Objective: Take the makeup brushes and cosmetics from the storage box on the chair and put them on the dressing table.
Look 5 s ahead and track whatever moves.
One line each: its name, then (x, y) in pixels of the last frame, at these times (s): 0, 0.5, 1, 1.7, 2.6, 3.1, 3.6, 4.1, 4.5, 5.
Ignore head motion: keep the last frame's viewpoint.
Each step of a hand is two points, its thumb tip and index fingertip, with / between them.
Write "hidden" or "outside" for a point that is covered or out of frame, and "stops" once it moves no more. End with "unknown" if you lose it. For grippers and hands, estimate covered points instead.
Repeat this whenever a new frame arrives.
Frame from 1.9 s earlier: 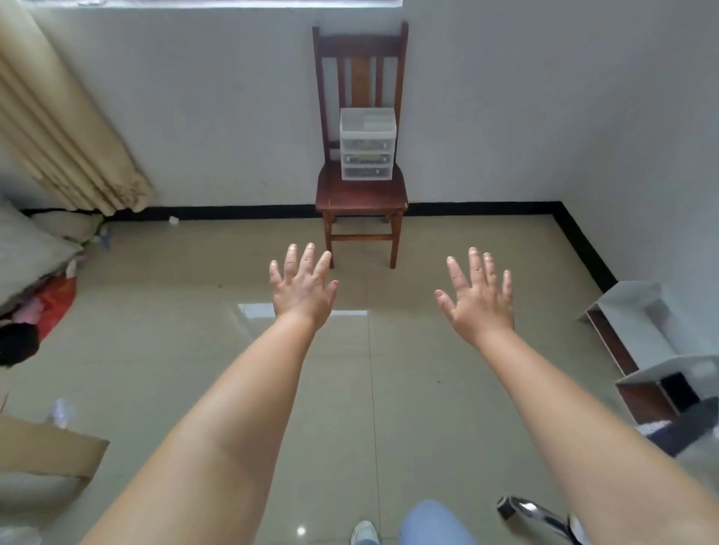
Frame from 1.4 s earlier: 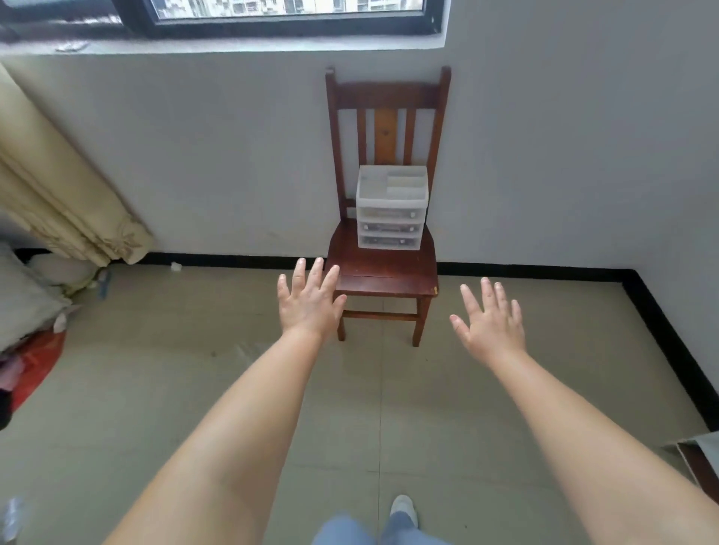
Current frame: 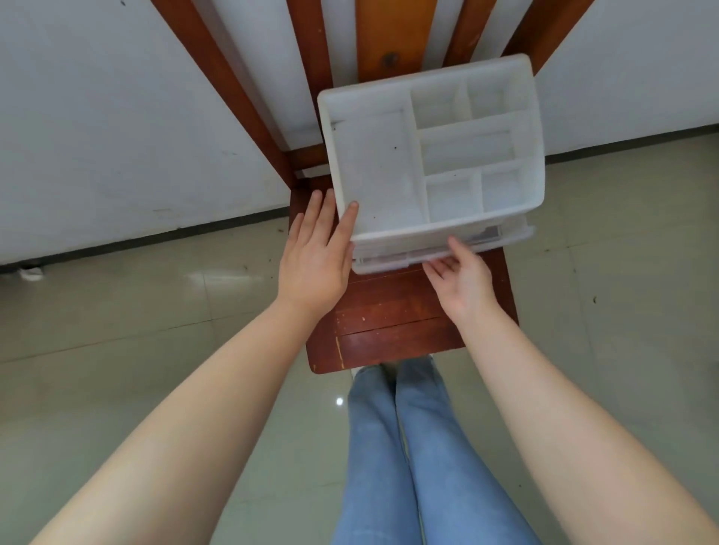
translucent plastic drawer: (443, 247) (442, 282) (441, 279) (442, 283) (446, 274) (446, 274) (446, 274) (443, 238) (498, 260) hidden
bunch of red and yellow brushes with pink tube: hidden (438, 256) (429, 255) (444, 258) (528, 346) (529, 342) (527, 336) (492, 265) (703, 259) hidden
bunch of small black-capped tubes and white pen: hidden (430, 303) (430, 303) (430, 303) (448, 292) (458, 293) (455, 285) (365, 262) (575, 150) hidden
left hand: (349, 246)/(345, 215) (381, 327)/(357, 287) (357, 359)/(359, 335) (365, 360)/(359, 333) (438, 276)/(434, 257) (451, 303)/(438, 284) (442, 301)/(433, 285) (351, 285)/(343, 279) (523, 152)/(520, 139) unknown
right hand: (441, 241)/(444, 239) (447, 310)/(442, 324) (423, 287)/(409, 239) (429, 265)/(418, 248) (517, 379)/(506, 354) (529, 394)/(513, 369) (518, 372)/(504, 348) (471, 267)/(451, 251) (659, 251)/(637, 230) unknown

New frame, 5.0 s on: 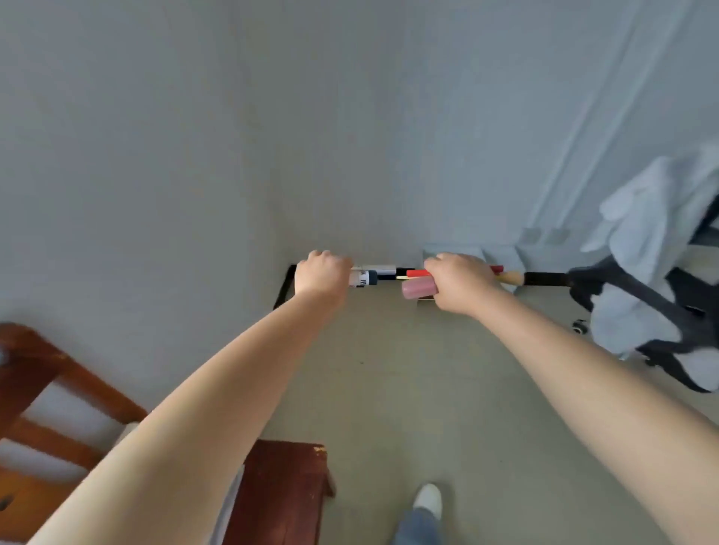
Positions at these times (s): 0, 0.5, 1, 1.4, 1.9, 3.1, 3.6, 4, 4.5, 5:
bunch of red and yellow brushes with pink tube: (461, 280) outside hidden hidden hidden hidden hidden hidden hidden hidden
bunch of small black-capped tubes and white pen: (362, 276) outside hidden hidden hidden hidden hidden hidden hidden hidden
left hand: (331, 278)/(339, 269) outside unknown
right hand: (442, 283)/(432, 275) outside unknown

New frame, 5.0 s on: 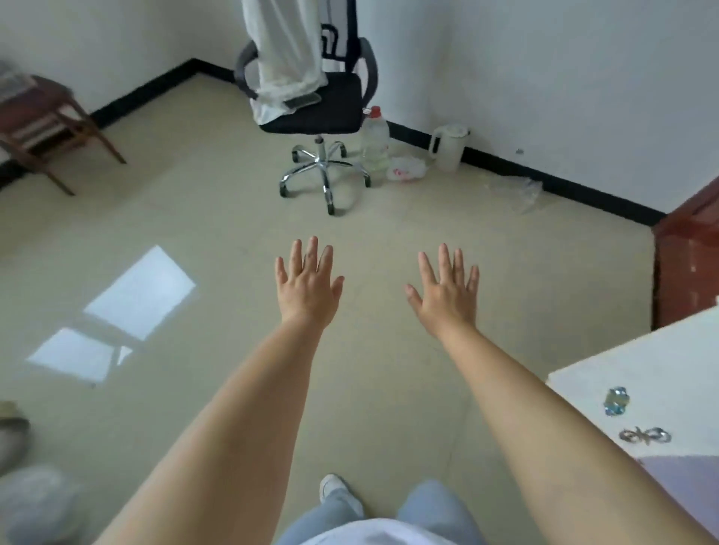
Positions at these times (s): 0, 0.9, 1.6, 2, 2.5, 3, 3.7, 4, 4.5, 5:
left hand: (340, 273)/(326, 240) (76, 151)/(56, 143) outside outside outside outside outside outside outside outside
right hand: (406, 284)/(420, 249) (134, 129)/(132, 114) (27, 80)/(28, 72) outside outside outside (9, 74)/(10, 79) (5, 73)/(11, 83) outside outside

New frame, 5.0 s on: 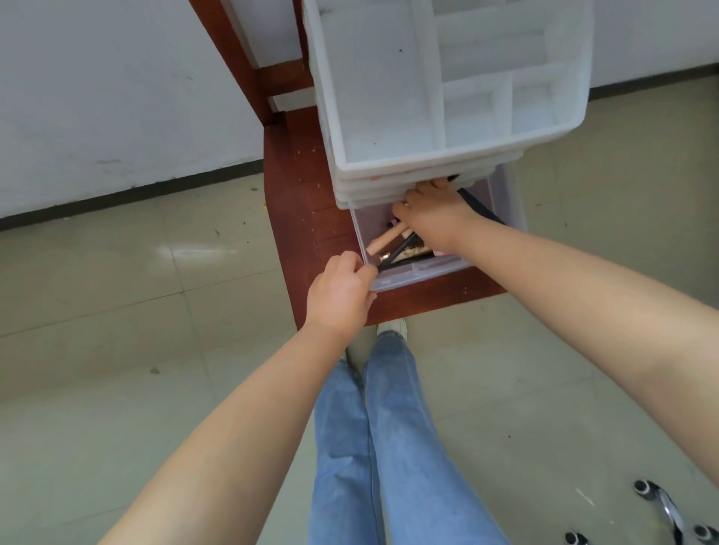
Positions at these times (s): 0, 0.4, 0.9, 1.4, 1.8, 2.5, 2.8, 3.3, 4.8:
translucent plastic drawer: (438, 231) (443, 233) (448, 219) stops
bunch of peach and brown tubes with black pencil: (411, 229) (435, 235) (542, 276) (527, 281) (518, 281) (517, 287) (518, 284) (522, 287) (518, 261)
bunch of gold tube, navy lipstick and thin pencils: (413, 254) (413, 254) (413, 254) (438, 236) (429, 237) (455, 234) (454, 241) (481, 220) (379, 247)
left hand: (369, 282)/(367, 258) (372, 291)/(368, 259) (406, 254)/(398, 224) (412, 259)/(413, 224) (401, 239)/(402, 222) (440, 249)/(437, 236) (431, 262)/(430, 250) (457, 213)/(472, 200) (376, 277)/(364, 258)
right hand: (422, 217)/(401, 206) (431, 225)/(410, 207) (520, 288)/(515, 248) (507, 318)/(498, 288) (496, 319)/(486, 286) (499, 308)/(488, 291) (497, 304)/(487, 287) (495, 311)/(484, 289) (507, 256)/(494, 236)

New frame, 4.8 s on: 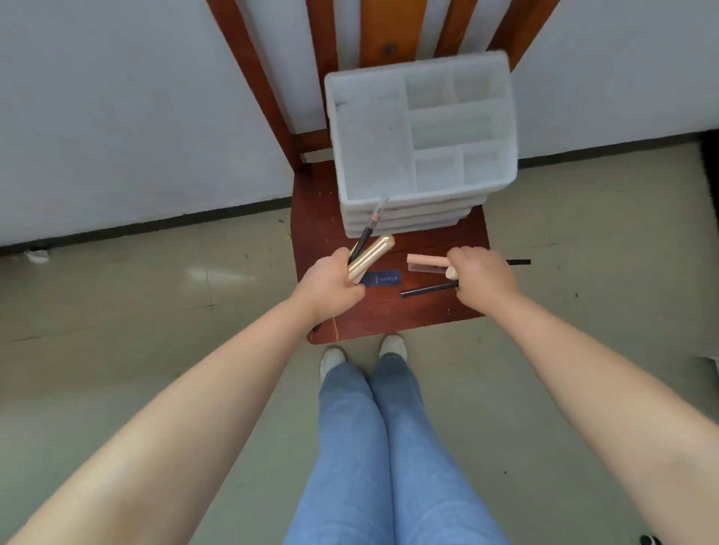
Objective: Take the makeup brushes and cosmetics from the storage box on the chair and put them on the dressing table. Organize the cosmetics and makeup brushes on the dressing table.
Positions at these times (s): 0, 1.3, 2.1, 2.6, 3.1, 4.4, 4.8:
bunch of peach and brown tubes with black pencil: (453, 273) hidden hidden hidden hidden outside outside
bunch of gold tube, navy lipstick and thin pencils: (365, 263) hidden hidden hidden hidden outside outside

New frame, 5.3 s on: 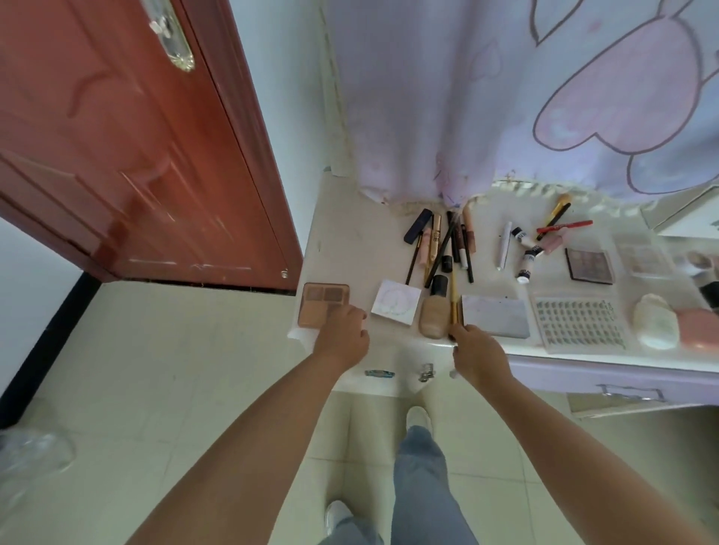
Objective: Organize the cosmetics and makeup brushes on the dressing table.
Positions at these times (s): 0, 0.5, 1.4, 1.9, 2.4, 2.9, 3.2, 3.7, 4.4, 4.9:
yellow-handled makeup brush: (455, 306) (449, 275) (409, 254) (403, 267) (403, 267) (403, 267) (403, 267) (403, 267) (403, 267) hidden
peach eyeshadow palette: (324, 305) (326, 305) (328, 307) (327, 306) (323, 317) (300, 255) (280, 126) (173, 9) (265, 138) (317, 280)
left hand: (360, 325)/(361, 310) (330, 314)/(329, 299) (319, 334)/(334, 281) (307, 330)/(311, 275) (300, 335)/(314, 284) (285, 243)/(279, 233) (260, 124)/(243, 113) (128, 43)/outside (211, 158)/(241, 85) (285, 303)/(301, 272)
right hand: (461, 343)/(454, 331) (452, 279)/(447, 281) (402, 256)/(405, 251) (324, 329)/(331, 284) (315, 355)/(338, 325) (294, 280)/(283, 235) (273, 167)/(270, 111) (162, 46)/outside (308, 11)/(277, 83) (355, 239)/(340, 245)

